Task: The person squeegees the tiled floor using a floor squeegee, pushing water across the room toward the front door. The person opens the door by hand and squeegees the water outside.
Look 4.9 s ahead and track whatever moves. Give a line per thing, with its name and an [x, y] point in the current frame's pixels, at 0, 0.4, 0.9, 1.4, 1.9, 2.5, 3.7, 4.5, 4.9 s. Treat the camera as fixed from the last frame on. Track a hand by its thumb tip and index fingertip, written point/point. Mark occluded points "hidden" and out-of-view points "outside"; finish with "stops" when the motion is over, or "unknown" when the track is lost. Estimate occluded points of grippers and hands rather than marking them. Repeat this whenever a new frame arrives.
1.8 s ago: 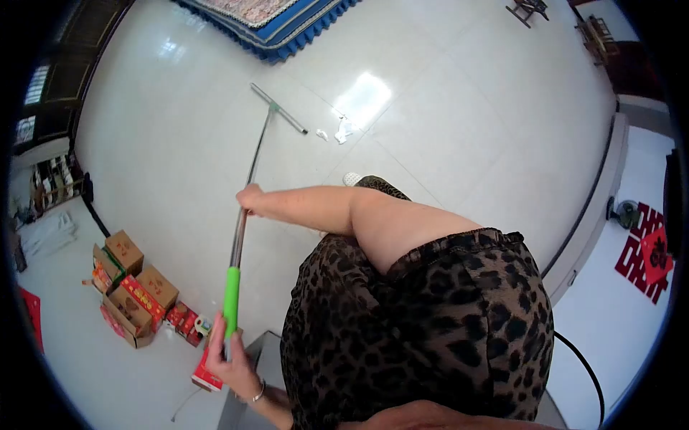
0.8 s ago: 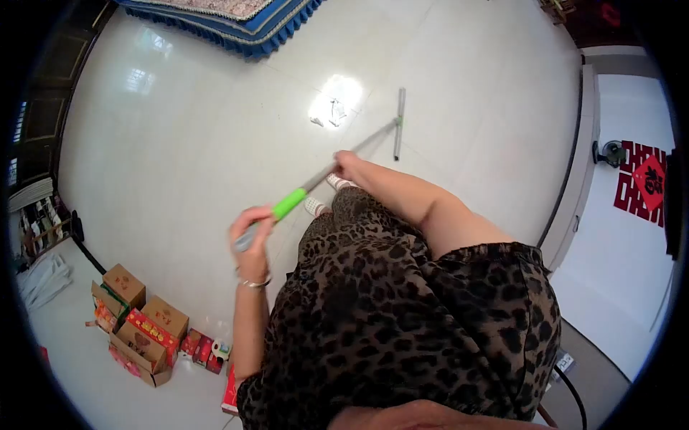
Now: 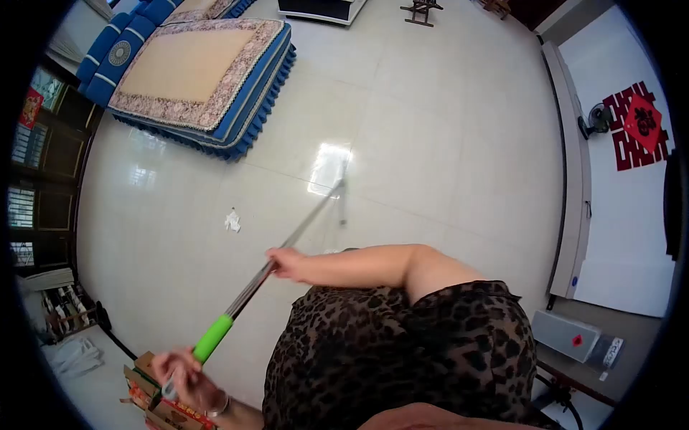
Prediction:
floor squeegee with green grip: [269, 268] [369, 254] [256, 324] [311, 356] [487, 310] [416, 325] [493, 377] [516, 337] [478, 358]
left hand: [180, 371]/[171, 354] [315, 289]/[319, 286] [207, 400]/[205, 397] outside [486, 350]/[489, 349] [410, 394]/[411, 395] [482, 418]/[484, 418] [527, 370]/[528, 371] [488, 416]/[489, 415]
right hand: [266, 253]/[270, 259] [373, 241]/[374, 245] [254, 305]/[255, 306] [292, 317]/[293, 319] [478, 283]/[476, 283] [395, 292]/[393, 296] [483, 350]/[482, 352] [499, 313]/[497, 312] [445, 339]/[445, 338]

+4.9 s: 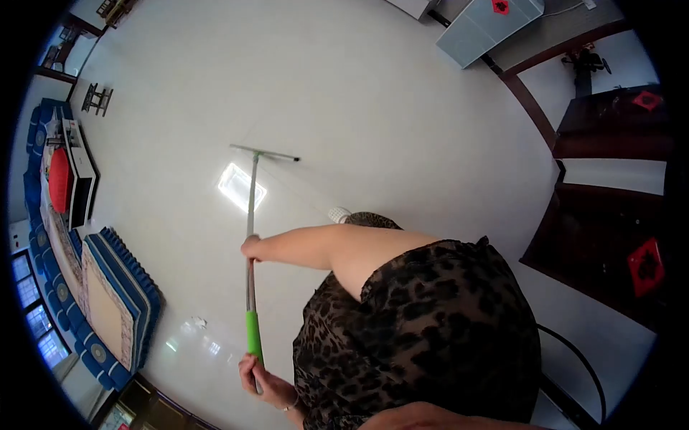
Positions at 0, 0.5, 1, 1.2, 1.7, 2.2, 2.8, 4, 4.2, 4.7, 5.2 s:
floor squeegee with green grip: [250, 261] [259, 327] [336, 234] [336, 232] [306, 284] [246, 332] [409, 359] [162, 329] [151, 323] [148, 313] [200, 302]
left hand: [253, 364]/[255, 362] outside [317, 315]/[321, 311] [313, 314]/[317, 309] [303, 389]/[301, 387] outside outside [73, 366]/[79, 376] [76, 353]/[81, 365] [87, 348]/[90, 352] [123, 352]/[133, 349]
right hand: [252, 259]/[251, 258] [253, 302]/[258, 304] [339, 192]/[347, 195] [343, 188]/[349, 195] [302, 253]/[304, 254] [236, 296]/[241, 297] [393, 239]/[391, 250] [254, 251]/[255, 263] [236, 253]/[238, 263] [230, 259]/[220, 259] [238, 255]/[235, 258]

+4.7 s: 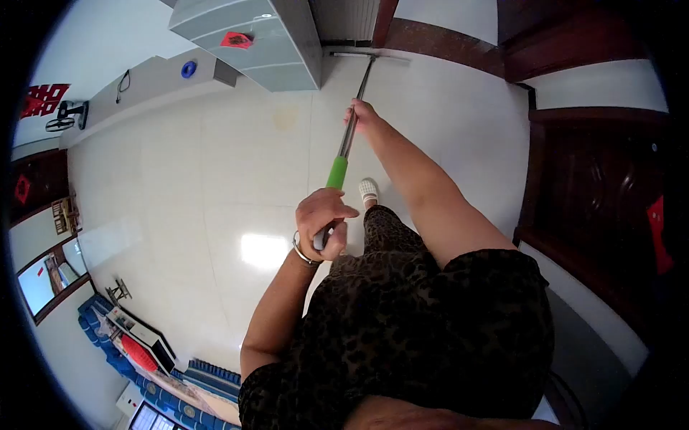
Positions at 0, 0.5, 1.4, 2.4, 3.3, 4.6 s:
floor squeegee with green grip: [353, 119] [369, 128] [411, 97] [468, 80] [484, 73] [539, 89]
left hand: [343, 222]/[351, 212] [374, 174]/[378, 180] [450, 125]/[446, 133] [512, 52]/[510, 64] [506, 63]/[503, 71] [560, 97]/[560, 99]
right hand: [353, 97]/[349, 104] [354, 130]/[355, 135] [379, 108]/[380, 111] [433, 99]/[436, 103] [457, 80]/[459, 86] [515, 86]/[516, 89]

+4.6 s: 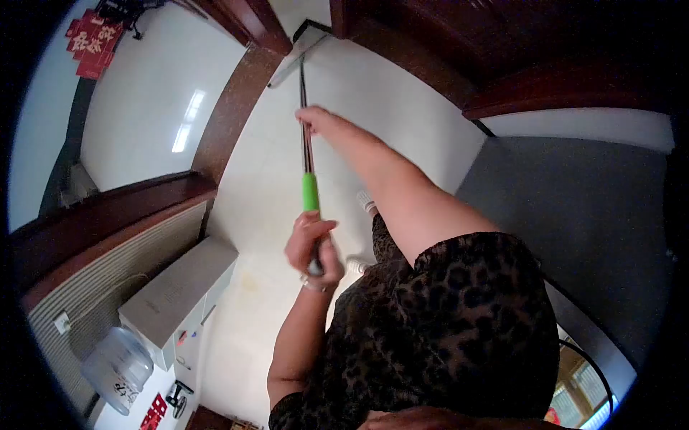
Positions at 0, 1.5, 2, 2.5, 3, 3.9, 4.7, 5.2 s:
floor squeegee with green grip: [306, 128] [405, 201] [364, 349] [466, 256] [496, 221] [486, 249] [343, 351] [351, 326]
left hand: [325, 233]/[330, 228] [373, 337]/[373, 333] outside [431, 390]/[419, 383] [483, 338]/[475, 337] [478, 370]/[464, 362] outside [354, 420]/[351, 415]
right hand: [294, 118]/[300, 119] [384, 172]/[385, 177] [345, 302]/[347, 307] [438, 201]/[435, 205] [466, 182]/[463, 185] [454, 205]/[452, 207] [328, 317]/[330, 321] [325, 287]/[329, 289]

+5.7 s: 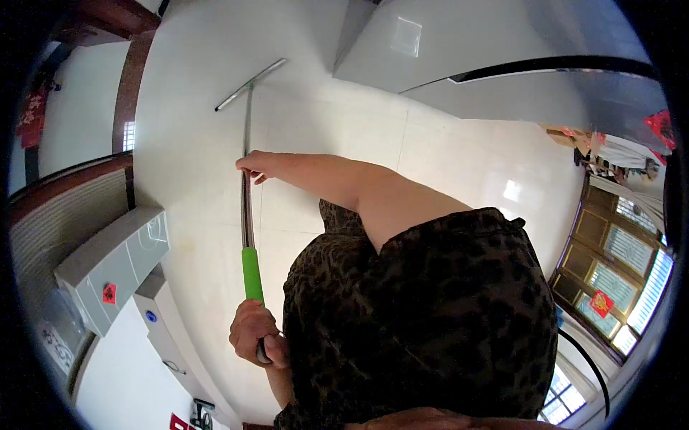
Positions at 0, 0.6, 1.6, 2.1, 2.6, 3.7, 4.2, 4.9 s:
floor squeegee with green grip: [245, 174] [347, 298] [411, 247] [430, 317] [397, 296] [332, 327] [411, 353] [477, 352]
left hand: [270, 333]/[273, 331] [350, 421]/[353, 413] [468, 348]/[461, 350] [461, 399]/[451, 397] [420, 378]/[418, 375] [390, 385]/[393, 386] [468, 391]/[471, 385] [527, 384]/[530, 379]
right hand: [240, 170]/[246, 171] [331, 265]/[338, 265] [369, 217]/[377, 216] [399, 282]/[404, 283] [369, 249]/[370, 249] [318, 288]/[319, 286] [394, 324]/[396, 320] [464, 333]/[464, 332]

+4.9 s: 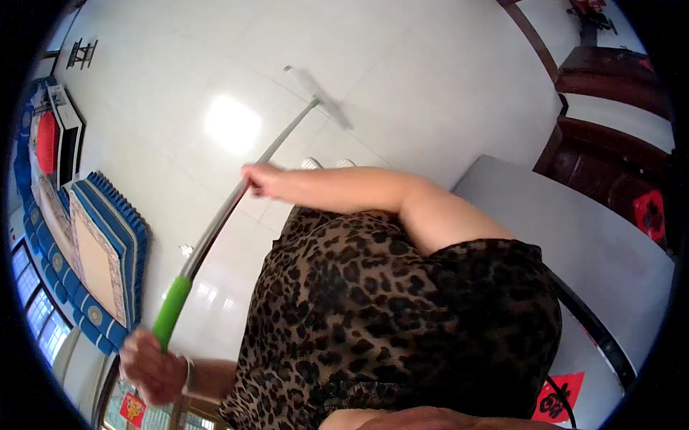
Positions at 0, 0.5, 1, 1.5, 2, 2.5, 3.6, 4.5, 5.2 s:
floor squeegee with green grip: [243, 187] [408, 139] [331, 180] [204, 292] [318, 270] [359, 266] [219, 350] [306, 324] [253, 331]
left hand: [143, 382]/[154, 383] [412, 221]/[395, 229] [292, 301]/[286, 309] [206, 405]/[205, 400] [288, 376]/[274, 371] [336, 358]/[322, 356] [226, 429]/[221, 425] [278, 386]/[273, 387] outside
right hand: [242, 176]/[247, 176] [401, 115]/[401, 120] [335, 143]/[335, 148] [211, 249]/[215, 251] [329, 209]/[332, 211] [369, 215]/[368, 216] [213, 303]/[214, 302] [312, 278]/[312, 276] [247, 326]/[248, 328]

